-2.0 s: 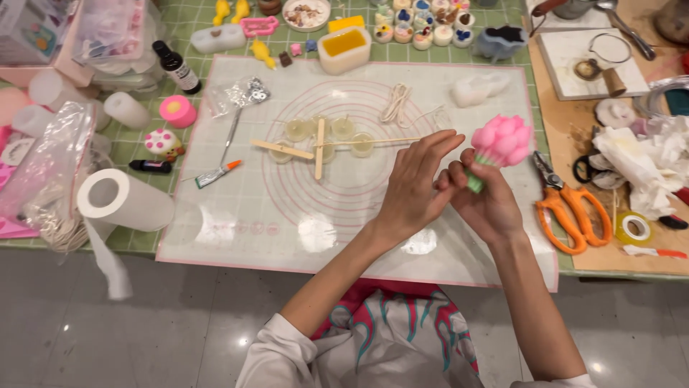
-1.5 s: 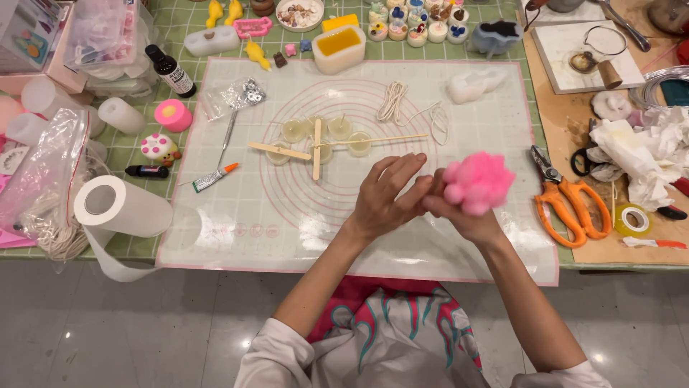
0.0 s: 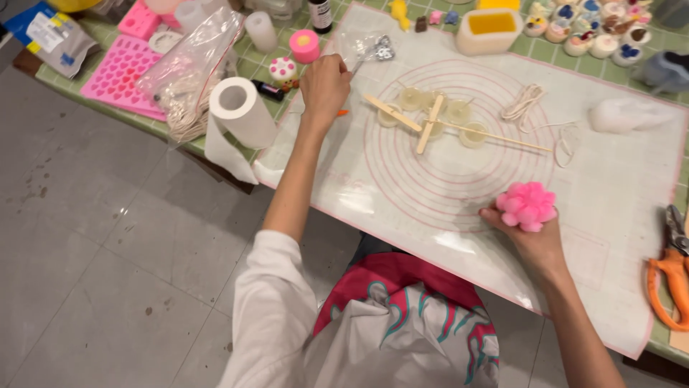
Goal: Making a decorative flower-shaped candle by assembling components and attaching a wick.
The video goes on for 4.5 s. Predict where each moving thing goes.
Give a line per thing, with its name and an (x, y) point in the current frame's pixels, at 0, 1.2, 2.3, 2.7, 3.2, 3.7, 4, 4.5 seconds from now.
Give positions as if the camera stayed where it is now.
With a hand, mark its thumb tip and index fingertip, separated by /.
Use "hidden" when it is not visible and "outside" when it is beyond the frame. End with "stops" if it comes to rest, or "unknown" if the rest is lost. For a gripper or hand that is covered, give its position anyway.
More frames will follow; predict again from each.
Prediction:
pink tulip bouquet candle: (526, 206) (512, 224) (532, 230) (532, 235) (530, 235) (530, 238) stops
metal needle tool: (354, 68) (583, 103) (656, 136) (674, 148) (675, 150) (681, 155) (674, 153) (677, 169)
left hand: (347, 73)/(343, 70) (493, 81)/(492, 100) (626, 167)/(604, 179) (641, 181)/(616, 182) (639, 185)/(621, 182) (642, 188)/(626, 181) (635, 187)/(622, 180) (634, 203)/(620, 189)
right hand: (487, 216)/(494, 210) (482, 228)/(496, 217) (500, 234)/(518, 209) (499, 234)/(512, 214) (498, 234)/(510, 219) stops

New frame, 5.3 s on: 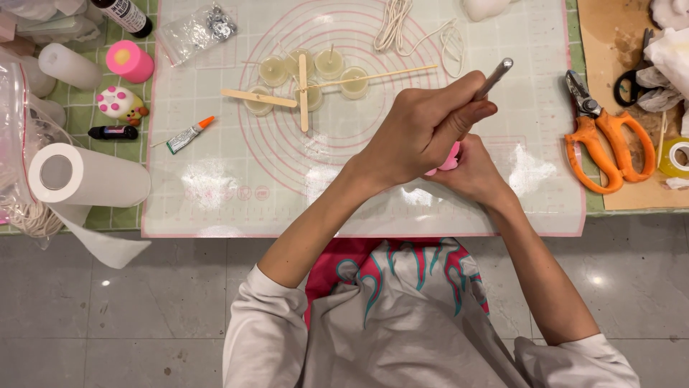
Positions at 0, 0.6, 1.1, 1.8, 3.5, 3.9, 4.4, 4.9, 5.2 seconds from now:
pink tulip bouquet candle: (449, 158) (450, 157) (447, 155) (436, 150) outside outside outside (464, 110) (458, 120)
metal needle tool: (492, 81) (483, 97) (486, 80) (85, 59) hidden hidden (165, 116) stops
left hand: (490, 111)/(482, 99) (480, 121)/(464, 122) (484, 106)/(468, 107) (103, 76)/(98, 70) outside unknown
right hand: (418, 172)/(422, 151) (420, 171)/(425, 149) (418, 170)/(422, 149) (415, 174)/(416, 152) outside outside outside (437, 139)/(442, 105) (432, 147)/(444, 112)

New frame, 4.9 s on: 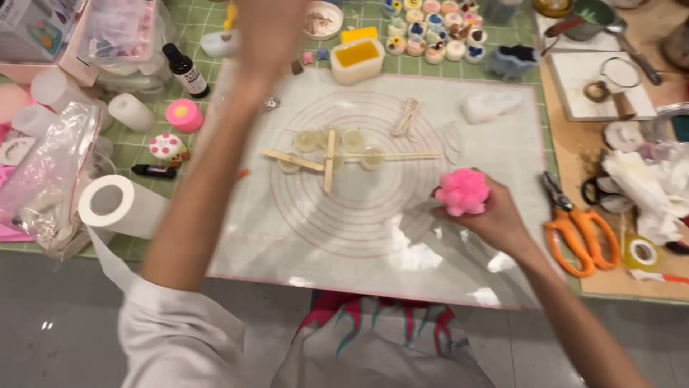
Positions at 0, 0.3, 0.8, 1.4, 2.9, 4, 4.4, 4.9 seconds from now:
pink tulip bouquet candle: (463, 192) (457, 199) (450, 202) (451, 204) (453, 206) (434, 193) (428, 188) (426, 189)
long wooden skewer: hidden (479, 104) (485, 119) (489, 123) (545, 118) (574, 103) (576, 110) (565, 113)
left hand: outside/(371, 15) (491, 136)/(481, 153) (487, 152)/(473, 166) (485, 164)/(468, 174) (541, 159)/(546, 120) (565, 114)/(565, 134) (568, 118)/(559, 145) (558, 120)/(549, 147)
right hand: (440, 211)/(446, 186) (435, 218)/(445, 192) (428, 219)/(435, 188) (428, 217)/(434, 198) (429, 218)/(433, 200) (434, 216)/(435, 192) stops

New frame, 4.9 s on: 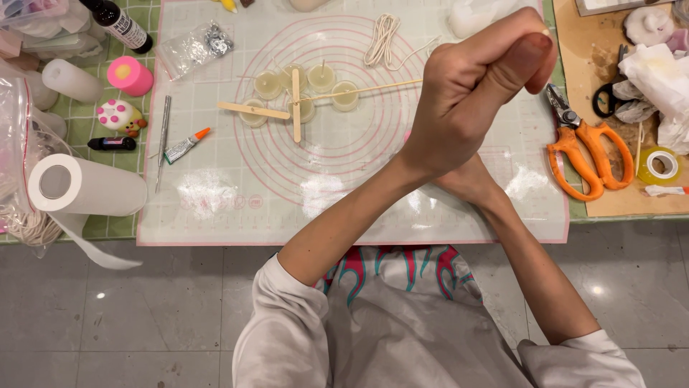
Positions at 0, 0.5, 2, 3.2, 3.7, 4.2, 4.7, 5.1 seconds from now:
pink tulip bouquet candle: (407, 138) hidden (509, 58) (650, 85) (634, 66) (617, 61) (569, 55) (493, 84)
long wooden skewer: (546, 32) hidden outside outside outside outside outside (525, 27)
left hand: (534, 46)/(529, 83) (496, 83)/(490, 115) outside (551, 127)/(554, 87) (531, 104)/(539, 83) (515, 96)/(530, 87) (492, 88)/(519, 86) (457, 54)/(463, 20)
right hand: (417, 167)/(417, 141) (422, 167)/(422, 138) (476, 91)/(483, 99) (594, 107)/(575, 82) (593, 112)/(568, 55) (576, 99)/(547, 70) (523, 113)/(524, 50) (462, 115)/(465, 92)

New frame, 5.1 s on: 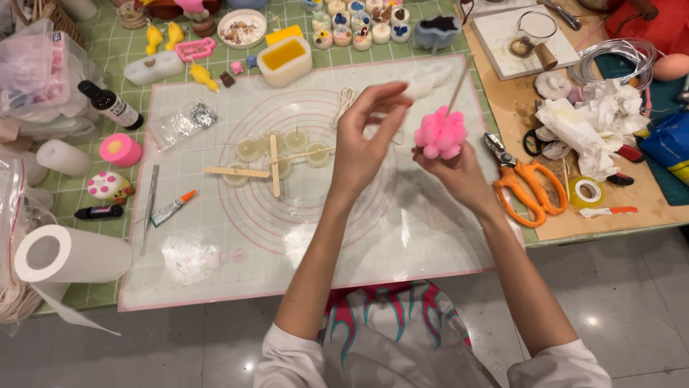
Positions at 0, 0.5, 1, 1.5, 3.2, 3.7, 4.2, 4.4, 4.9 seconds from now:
pink tulip bouquet candle: (440, 134) (432, 153) (434, 153) (440, 149) (533, 104) (562, 102) (598, 125) (581, 124) (498, 145)
long wooden skewer: (456, 92) (452, 103) (442, 100) (460, 84) hidden hidden hidden (178, 37) (96, 165)
left hand: (405, 112)/(406, 88) (451, 108)/(452, 105) (448, 104)/(431, 110) (473, 91)/(440, 97) unknown
right hand: (420, 159)/(420, 142) (399, 162)/(410, 137) (401, 159)/(409, 136) (402, 162)/(409, 147) (483, 126)/(492, 123) (521, 123)/(541, 105) (563, 131)/(560, 135) (582, 117)/(572, 123) (488, 138)/(481, 151)

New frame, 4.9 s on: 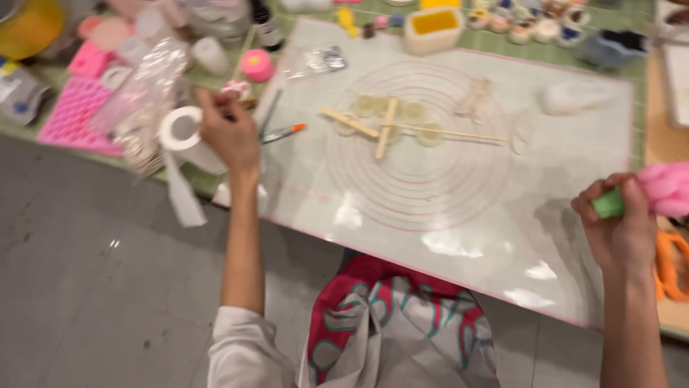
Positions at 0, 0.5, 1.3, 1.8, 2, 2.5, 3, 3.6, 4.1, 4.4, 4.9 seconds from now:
pink tulip bouquet candle: (651, 191) (514, 179) (508, 181) (514, 180) stops
long wooden skewer: (243, 67) (257, 85) (273, 109) stops
white wick string: (477, 100) (477, 100) (477, 100) (523, 127) (564, 103) (641, 63) (521, 97) (539, 99) (611, 94) (608, 95) (498, 94)
orange-handled scissors: (672, 262) (672, 262) (672, 262) (672, 262) (672, 262) (672, 262) (672, 262) (655, 226) (643, 174) (648, 178) (668, 175)
left hand: (234, 89)/(227, 99) (256, 119)/(248, 111) (419, 100)/(419, 96) (519, 112)/(534, 111) (561, 99)/(564, 96) (614, 42)/(612, 37) (553, 55)/(543, 49) (580, 55)/(568, 48) (617, 73)/(606, 63) (616, 76)/(604, 67) (617, 107)/(646, 86)
right hand: (633, 181)/(616, 191) (496, 199)/(494, 188) (481, 202)/(495, 174) (535, 189)/(532, 163) (581, 134)/(593, 111) (688, 90)/(687, 87) (634, 137)/(661, 121) (631, 238)/(662, 211) (590, 174)/(620, 166) (593, 178)/(621, 184) (608, 179)/(669, 161)

